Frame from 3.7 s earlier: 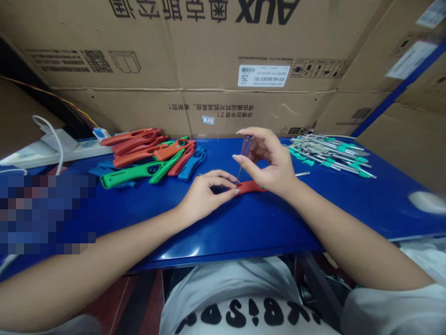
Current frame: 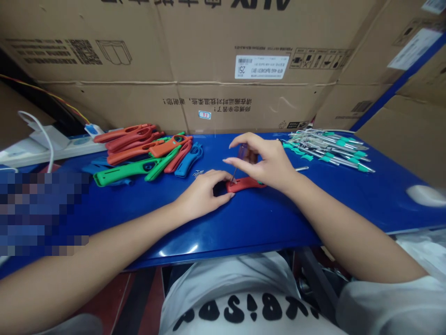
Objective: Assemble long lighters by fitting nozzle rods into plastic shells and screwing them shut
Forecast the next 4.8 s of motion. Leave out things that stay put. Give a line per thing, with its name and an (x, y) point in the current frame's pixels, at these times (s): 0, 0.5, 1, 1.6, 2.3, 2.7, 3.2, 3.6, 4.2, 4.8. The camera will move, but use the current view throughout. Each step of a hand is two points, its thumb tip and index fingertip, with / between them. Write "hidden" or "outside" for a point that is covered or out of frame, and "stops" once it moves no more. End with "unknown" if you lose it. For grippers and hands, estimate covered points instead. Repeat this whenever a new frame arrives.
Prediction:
small purple-handled screwdriver: (239, 158) (233, 159) (233, 159) (234, 160) (238, 160) (238, 160) (234, 161) (231, 165) stops
assembled red long lighter: (250, 183) (248, 184) (247, 184) (247, 184) (248, 183) (248, 183) (246, 183) (244, 183) (242, 185) (241, 186)
right hand: (226, 163)/(228, 150) (232, 156)/(217, 141) (233, 154)/(218, 136) (229, 157)/(220, 146) (227, 160)/(225, 152) (227, 158)/(226, 154) (226, 161)/(221, 154) (231, 159)/(213, 150) (226, 165)/(218, 157) (225, 165)/(221, 156)

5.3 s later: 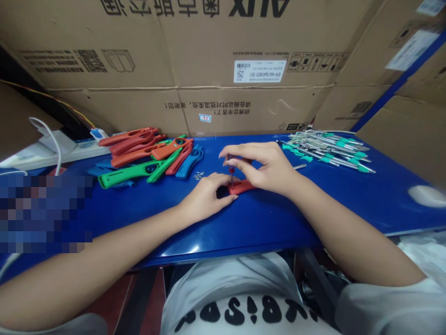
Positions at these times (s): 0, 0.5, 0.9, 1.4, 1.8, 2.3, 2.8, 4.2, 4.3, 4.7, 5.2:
small purple-handled screwdriver: (231, 167) (233, 166) (231, 167) (228, 167) (228, 168) (232, 170) (242, 163) (293, 148) (293, 148) (294, 147) (285, 146)
assembled red long lighter: (246, 185) (245, 188) (244, 187) (242, 188) (242, 188) (242, 188) (251, 184) (234, 138) (233, 137) (233, 135) (229, 135)
left hand: (236, 196)/(239, 187) (234, 195)/(239, 188) (234, 196)/(238, 188) (234, 195)/(236, 191) (234, 195)/(236, 191) (235, 196)/(237, 190) (233, 194)/(239, 184) (216, 142)/(220, 138) (216, 140)/(219, 137) (215, 140)/(215, 134) (188, 169)/(177, 165)
right hand: (231, 162)/(220, 160) (224, 170)/(229, 164) (230, 159)/(219, 157) (229, 164)/(217, 152) (232, 163)/(212, 152) (231, 164)/(215, 157) (232, 154)/(238, 157) (291, 155)/(292, 157) (291, 154)/(293, 156) (291, 154)/(295, 155) (282, 147)/(285, 147)

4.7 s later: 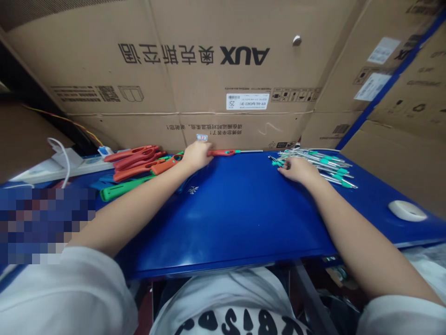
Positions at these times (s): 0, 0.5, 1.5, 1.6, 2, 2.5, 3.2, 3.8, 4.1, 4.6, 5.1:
small purple-handled screwdriver: (282, 164) (274, 163) stops
red lighter shell half: hidden (180, 167) (178, 170) (178, 170) (178, 169) (229, 188) (234, 184) (234, 183) (235, 181) (234, 180) (235, 176)
red lighter shell half: hidden (181, 170) (178, 173) (178, 173) (179, 172) (231, 192) (236, 188) (236, 187) (237, 186) (237, 186) (232, 191)
green lighter shell: (158, 183) (158, 183) (158, 183) (158, 183) (158, 183) (158, 183) (153, 192) (153, 189) stops
left hand: (210, 157)/(211, 152) (184, 183)/(174, 180) (171, 184)/(167, 179) unknown
right hand: (280, 170)/(284, 171) (271, 164)/(274, 163) (271, 171)/(273, 169) (271, 171)/(273, 169) (270, 170)/(272, 168) (239, 192)/(233, 181) (251, 182)/(248, 181) (251, 182)/(245, 177) (250, 181)/(246, 173) (250, 181)/(248, 173) (246, 186)/(254, 176)

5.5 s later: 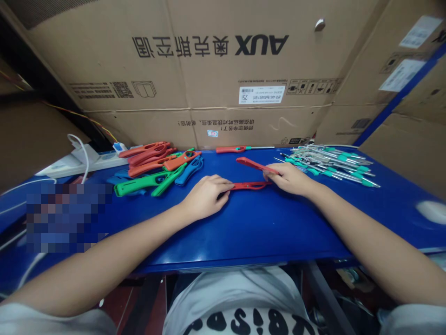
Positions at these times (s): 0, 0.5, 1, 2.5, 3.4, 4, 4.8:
red lighter shell half: (256, 166) (250, 198) (249, 204) (248, 197) stops
metal nozzle rod with wires: hidden hidden hidden (321, 158) (324, 136) (279, 157) (267, 187)
left hand: (229, 192)/(236, 189) (226, 193)/(239, 183) (241, 222)/(245, 203) (233, 205)/(240, 196) (232, 204)/(239, 197) (231, 189)/(232, 179) (243, 178)/(241, 179)
right hand: (263, 172)/(269, 182) (260, 190)/(273, 196) (259, 194)/(272, 195) (309, 169)/(311, 164) (318, 143)/(318, 144) (277, 161)/(278, 160) (266, 188)/(264, 192)

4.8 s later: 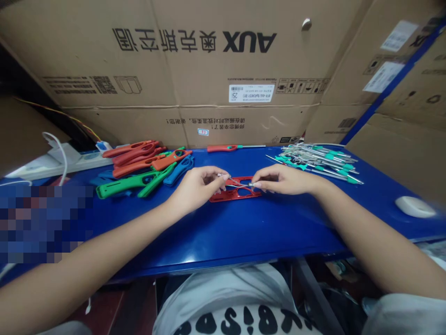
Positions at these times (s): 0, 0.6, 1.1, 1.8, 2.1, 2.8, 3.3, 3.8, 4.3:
metal nozzle rod with wires: (255, 186) (259, 183) (261, 183) (262, 192) (262, 193) (260, 191) (260, 192) (258, 195) (256, 195)
left hand: (232, 178)/(230, 179) (230, 189)/(232, 189) (229, 190)/(230, 191) (228, 193)/(231, 194) (229, 194)/(232, 194) (228, 193)/(230, 195) (229, 193)/(230, 195) (227, 195)/(232, 197) (228, 197)/(230, 200)
right hand: (255, 187)/(254, 191) (258, 184)/(263, 190) (261, 185)/(262, 184) (263, 194)/(263, 192) (263, 195)/(262, 196) (264, 191)/(265, 196) (264, 192)/(267, 197) (242, 205)/(241, 199) (239, 200)/(240, 199)

